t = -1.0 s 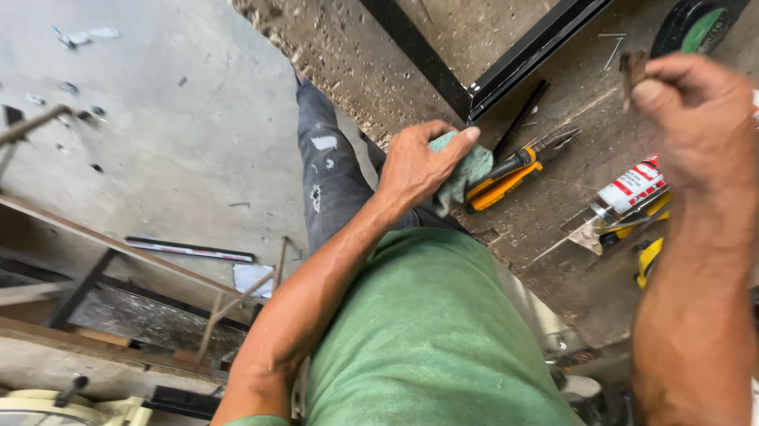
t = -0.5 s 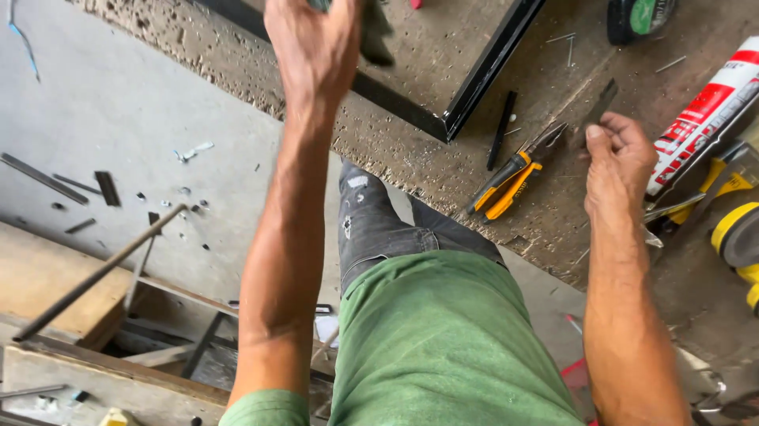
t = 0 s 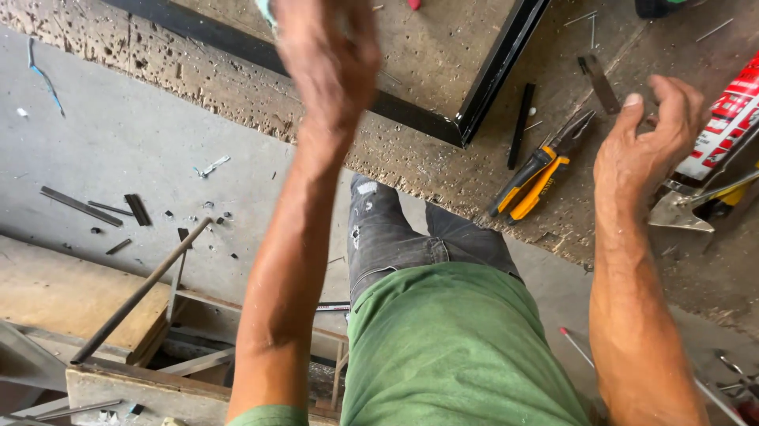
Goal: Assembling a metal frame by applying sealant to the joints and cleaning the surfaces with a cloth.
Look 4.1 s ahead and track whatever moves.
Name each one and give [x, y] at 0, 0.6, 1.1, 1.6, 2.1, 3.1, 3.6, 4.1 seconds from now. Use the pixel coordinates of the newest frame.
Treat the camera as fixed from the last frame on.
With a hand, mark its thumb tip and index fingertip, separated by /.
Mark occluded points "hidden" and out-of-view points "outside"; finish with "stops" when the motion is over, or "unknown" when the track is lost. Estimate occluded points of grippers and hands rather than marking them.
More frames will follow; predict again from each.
light green cloth rag: [332, 37] [290, 18] [290, 18] [290, 18] [290, 18] [290, 18] hidden hidden
right hand: [635, 96]/[639, 84] [549, 27]/[537, 50] outside/[552, 49] [545, 4]/[562, 38] unknown

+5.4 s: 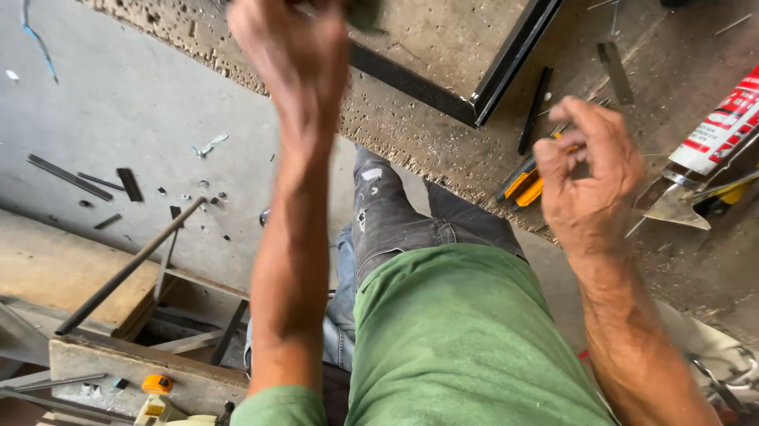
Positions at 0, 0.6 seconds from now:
light green cloth rag: [359, 12] [557, 166]
left hand: [365, 9]/[326, 11] [533, 203]/[548, 155]
right hand: [544, 147]/[564, 107] [583, 157]/[586, 158]

